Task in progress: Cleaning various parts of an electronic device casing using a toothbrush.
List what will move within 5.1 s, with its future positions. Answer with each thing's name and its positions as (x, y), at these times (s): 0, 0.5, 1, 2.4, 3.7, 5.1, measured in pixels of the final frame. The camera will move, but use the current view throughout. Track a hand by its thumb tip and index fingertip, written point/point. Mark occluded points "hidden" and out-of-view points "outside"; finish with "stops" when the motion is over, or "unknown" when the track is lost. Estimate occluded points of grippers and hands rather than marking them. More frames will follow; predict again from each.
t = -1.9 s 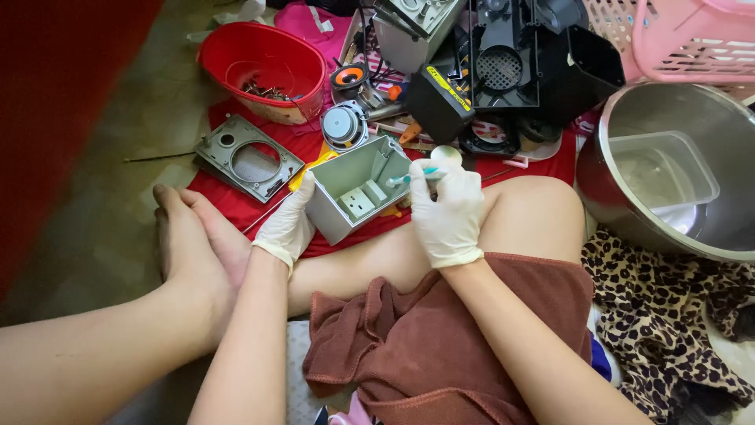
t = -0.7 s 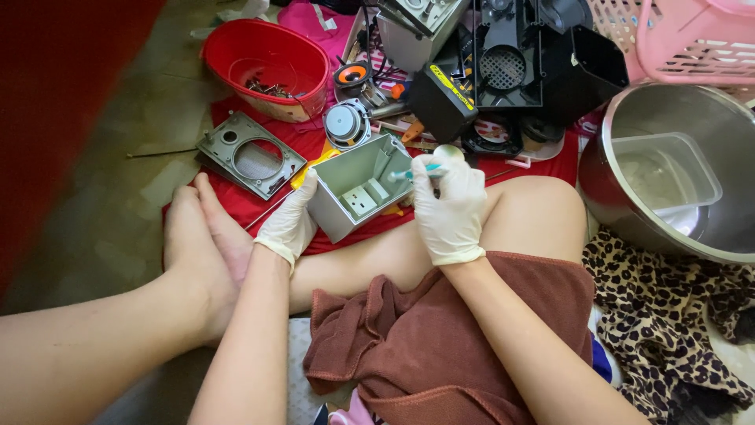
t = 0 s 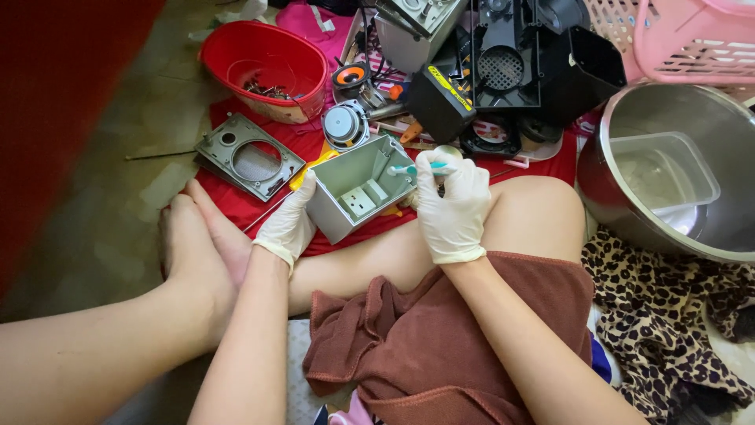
right hand: (416, 158)/(425, 160) (413, 162)/(422, 162) (413, 160)/(424, 162) (412, 160)/(419, 153) (413, 158)/(422, 153) (398, 163)/(402, 159)

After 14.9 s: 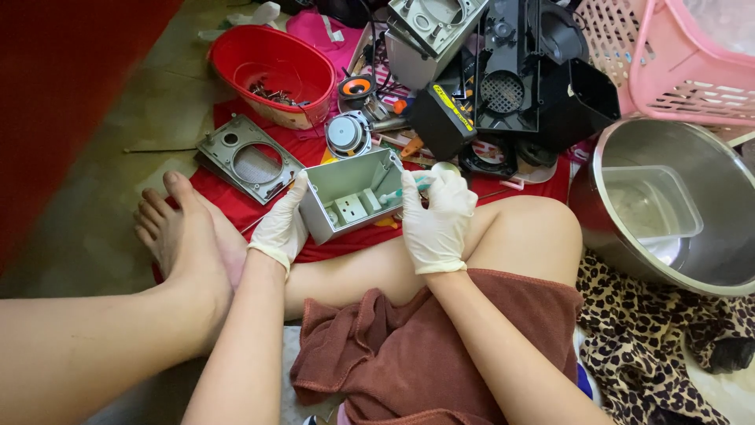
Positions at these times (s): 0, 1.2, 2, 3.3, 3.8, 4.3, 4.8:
teal and white toothbrush: (407, 190) (408, 196) (405, 197) (411, 192) (407, 194) (397, 195) (389, 192)
right hand: (400, 172)/(411, 175) (402, 171)/(415, 189) (405, 172)/(415, 183) (418, 165)/(411, 186) (411, 169)/(407, 187) (392, 177)/(401, 177) (370, 172)/(392, 172)

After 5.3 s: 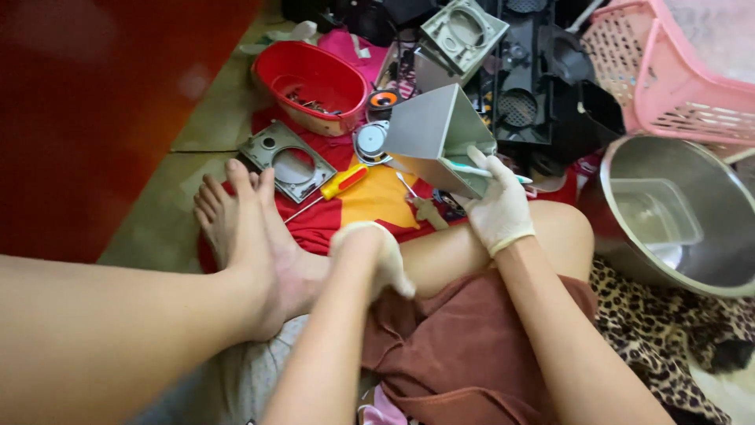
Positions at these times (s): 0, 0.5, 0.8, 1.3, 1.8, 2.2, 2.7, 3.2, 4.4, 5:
grey plastic speaker casing: (439, 139) (466, 129) (488, 133) (504, 121) (519, 103) (536, 76) (517, 77) (516, 88) (468, 97) (491, 128)
teal and white toothbrush: (484, 172) (515, 179) (542, 193) (556, 186) (580, 189) (578, 180) (568, 170) (554, 165) (524, 174) (543, 187)
brown towel: (466, 352) (474, 370) (449, 361) (448, 377) (453, 370) (446, 375) (450, 376) (448, 354) (423, 349) (429, 349)
left hand: (408, 243)/(396, 260) (404, 299)/(386, 289) (383, 246)/(381, 237) (450, 219)/(415, 222) (435, 248)/(420, 248) (451, 264)/(448, 245) (449, 243)/(444, 225) (437, 232)/(438, 218) (404, 231)/(395, 229) (373, 265)/(377, 265)
right hand: (482, 147)/(473, 138) (523, 155)/(510, 140) (560, 172)/(538, 148) (577, 162)/(556, 137) (579, 150)/(569, 132) (606, 144)/(578, 122) (584, 142)/(570, 115) (574, 142)/(553, 134) (529, 145)/(512, 132) (537, 166)/(529, 153)

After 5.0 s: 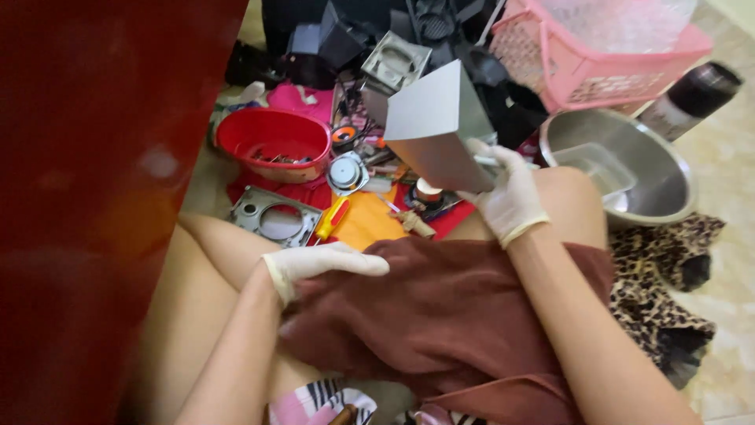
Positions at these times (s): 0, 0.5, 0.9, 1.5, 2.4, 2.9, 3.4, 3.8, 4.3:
grey plastic speaker casing: (439, 128) (401, 173) (392, 191) (374, 205) (372, 208) stops
teal and white toothbrush: (493, 162) (439, 178) (420, 193) (407, 195) (396, 204) (407, 194) (384, 211) stops
left hand: (382, 263)/(382, 266) (359, 239)/(351, 237) (322, 211)/(324, 211) (318, 193)/(329, 204) (353, 208)/(340, 204) (345, 207)/(333, 205) (340, 207)/(331, 207) stops
right hand: (483, 146)/(473, 139) (429, 161)/(446, 167) (411, 174)/(426, 185) (384, 186)/(408, 190) (384, 191)/(400, 193) (392, 173)/(399, 188) (362, 199)/(386, 217) (371, 191)/(382, 214) (375, 190)/(382, 213)

